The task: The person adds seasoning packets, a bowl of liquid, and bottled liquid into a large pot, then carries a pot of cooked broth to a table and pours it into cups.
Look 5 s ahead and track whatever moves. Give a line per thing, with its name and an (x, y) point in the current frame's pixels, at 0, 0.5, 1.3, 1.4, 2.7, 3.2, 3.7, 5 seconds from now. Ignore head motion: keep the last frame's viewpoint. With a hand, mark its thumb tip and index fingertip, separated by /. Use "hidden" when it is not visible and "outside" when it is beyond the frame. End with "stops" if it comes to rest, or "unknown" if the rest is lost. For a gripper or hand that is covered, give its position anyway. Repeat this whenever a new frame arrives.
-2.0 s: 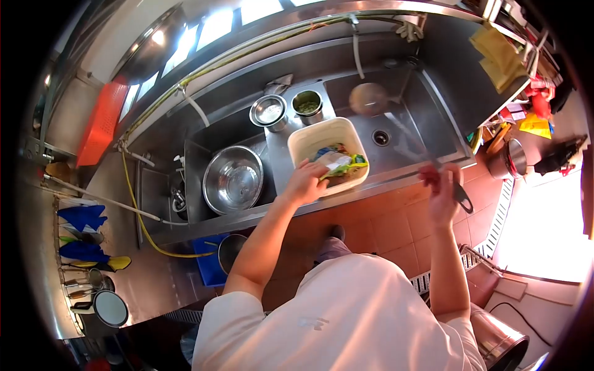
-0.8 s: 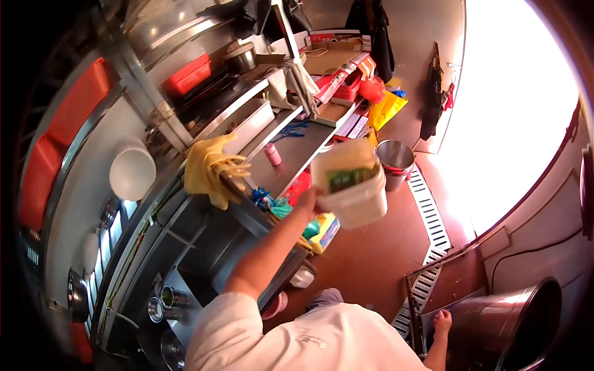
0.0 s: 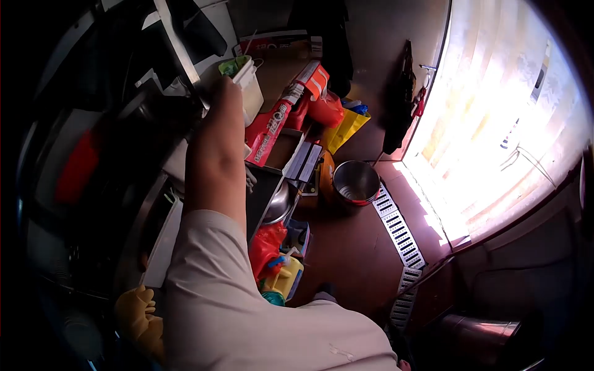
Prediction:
white plastic tub with seasoning packets: (239, 88) (252, 105) hidden hidden hidden hidden hidden hidden
left hand: (239, 82)/(239, 82) (370, 182)/(365, 180) outside outside unknown
right hand: (400, 357)/(400, 356) outside outside outside unknown

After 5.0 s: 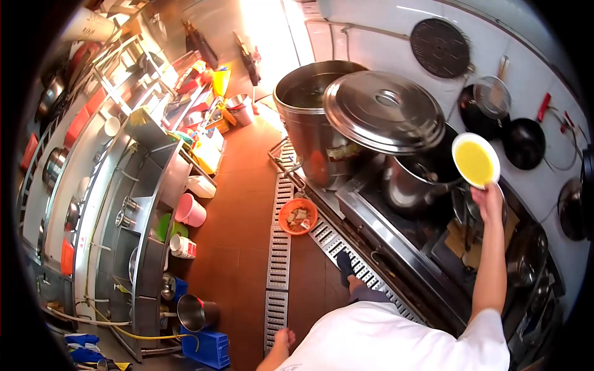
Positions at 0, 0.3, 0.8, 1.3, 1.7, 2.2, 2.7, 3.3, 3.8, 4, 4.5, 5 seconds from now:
white bowl of yellow liquid: (475, 160) (374, 72) (326, 52) (325, 57) (336, 63) (544, 265) hidden hidden hidden hidden hidden hidden
left hand: (288, 326)/(289, 327) (282, 309)/(284, 310) (278, 290)/(282, 293) (275, 297)/(280, 301) (267, 307)/(266, 312) (297, 269)/(295, 273) (425, 328)/(420, 330) outside outside outside outside (484, 370)/(484, 368)
right hand: (486, 182)/(481, 179) (392, 82)/(387, 83) (335, 55)/(333, 59) (332, 59)/(331, 62) (348, 73)/(343, 73) (530, 291)/(533, 282) unknown

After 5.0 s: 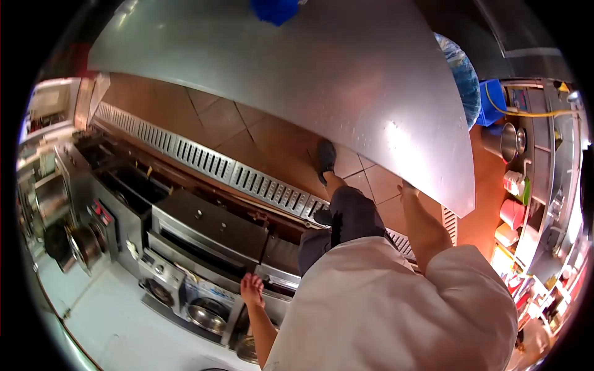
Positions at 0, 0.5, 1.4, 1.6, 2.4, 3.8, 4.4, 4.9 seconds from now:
sliding steel cabinet door: hidden (330, 132) (338, 123) (336, 110) (305, 98) stops
clear plastic bottle with red handle: hidden hidden hidden hidden (390, 151) (491, 342) (485, 347) (482, 351)
red bottle cap: hidden hidden hidden hidden (398, 149) (488, 347) (478, 358) (464, 360)
left hand: (250, 277)/(250, 275) (312, 317)/(312, 314) (330, 311)/(330, 308) (333, 310)/(332, 307) (373, 306)/(373, 305) (484, 346)/(486, 347) (478, 352)/(479, 354) (472, 354)/(471, 357)
right hand: (406, 176)/(409, 175) (413, 172)/(414, 169) (412, 173)/(413, 171) (393, 165)/(393, 160) (380, 162)/(383, 156) (489, 347)/(485, 349) (480, 357)/(477, 358) (465, 358)/(463, 361)

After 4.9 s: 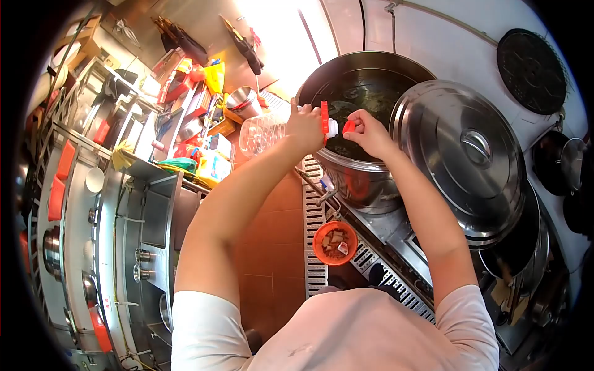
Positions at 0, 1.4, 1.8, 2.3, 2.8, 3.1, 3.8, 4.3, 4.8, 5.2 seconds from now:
clear plastic bottle with red handle: (278, 133) (305, 145) (310, 207) (381, 289) outside outside outside outside hidden hidden
red bottle cap: (350, 127) (365, 131) (322, 178) (407, 287) outside outside outside hidden hidden hidden
left hand: (320, 136)/(319, 118) (339, 141)/(327, 124) (328, 195)/(317, 173) (394, 297)/(411, 282) outside outside outside (458, 334)/(460, 331) (469, 357)/(468, 353) (472, 359)/(469, 358)
right hand: (346, 135)/(350, 120) (361, 132)/(368, 122) (328, 185)/(320, 170) (402, 291)/(418, 282) outside outside outside outside outside outside

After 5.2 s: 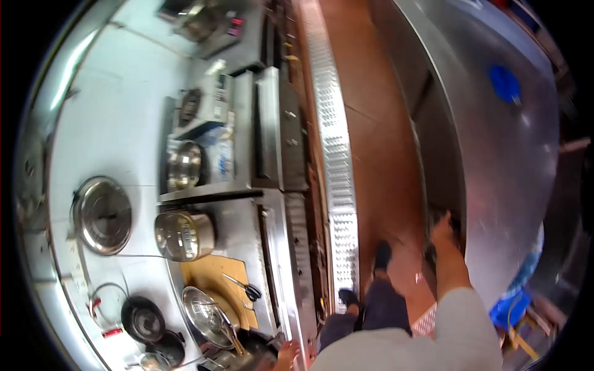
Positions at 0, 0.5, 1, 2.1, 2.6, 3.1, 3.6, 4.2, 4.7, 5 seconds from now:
sliding steel cabinet door: (438, 153) (438, 159) (447, 180) (430, 119) hidden hidden hidden hidden hidden hidden
blue cloth: (505, 83) (505, 83) (505, 83) (505, 102) (479, 75) (450, 19) hidden hidden hidden hidden
steel pot lid with knob: hidden (189, 15) (189, 15) (189, 15) (189, 15) (189, 15) (189, 15) (181, 9) (234, 33) (291, 41)
left hand: (295, 341)/(297, 344) (299, 316)/(299, 314) (299, 345)/(295, 345) (279, 148)/(280, 150) (267, 79)/(268, 81) (267, 27)/(268, 30) outside (179, 3)/(171, 9) (229, 24)/(224, 33) (280, 34)/(279, 45)
right hand: (447, 213)/(440, 226) (445, 220)/(451, 215) (430, 268)/(452, 253) (501, 105)/(505, 107) (488, 65)/(499, 70) (462, 13)/(466, 19) outside outside outside outside

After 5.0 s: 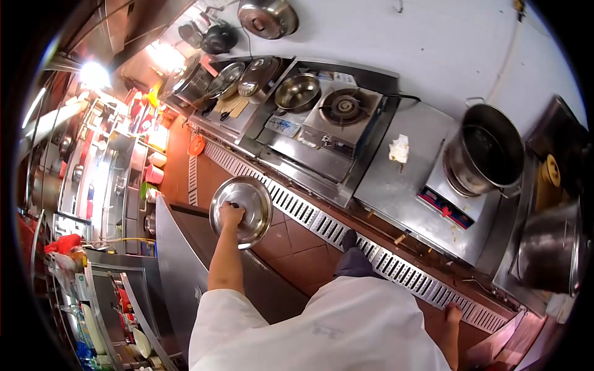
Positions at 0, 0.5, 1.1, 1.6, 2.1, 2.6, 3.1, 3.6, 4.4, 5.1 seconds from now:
steel pot lid with knob: (240, 212) (317, 112) (342, 101) (351, 104) (351, 104) (351, 104) (351, 104) hidden hidden hidden
two-handled steel pot of dark broth: (485, 150) (485, 150) (485, 150) (486, 153) (479, 164) (477, 269) outside outside hidden hidden
left hand: (243, 210)/(232, 202) (317, 112)/(315, 102) (346, 101)/(343, 90) (467, 99)/(467, 103) (458, 118)/(461, 120) (475, 213)/(476, 216) (503, 364)/(501, 365) unknown
right hand: (451, 304)/(449, 303) (406, 260)/(407, 259) (427, 273)/(425, 275) (514, 195)/(514, 196) (515, 210)/(514, 206) (500, 332)/(502, 325) outside unknown

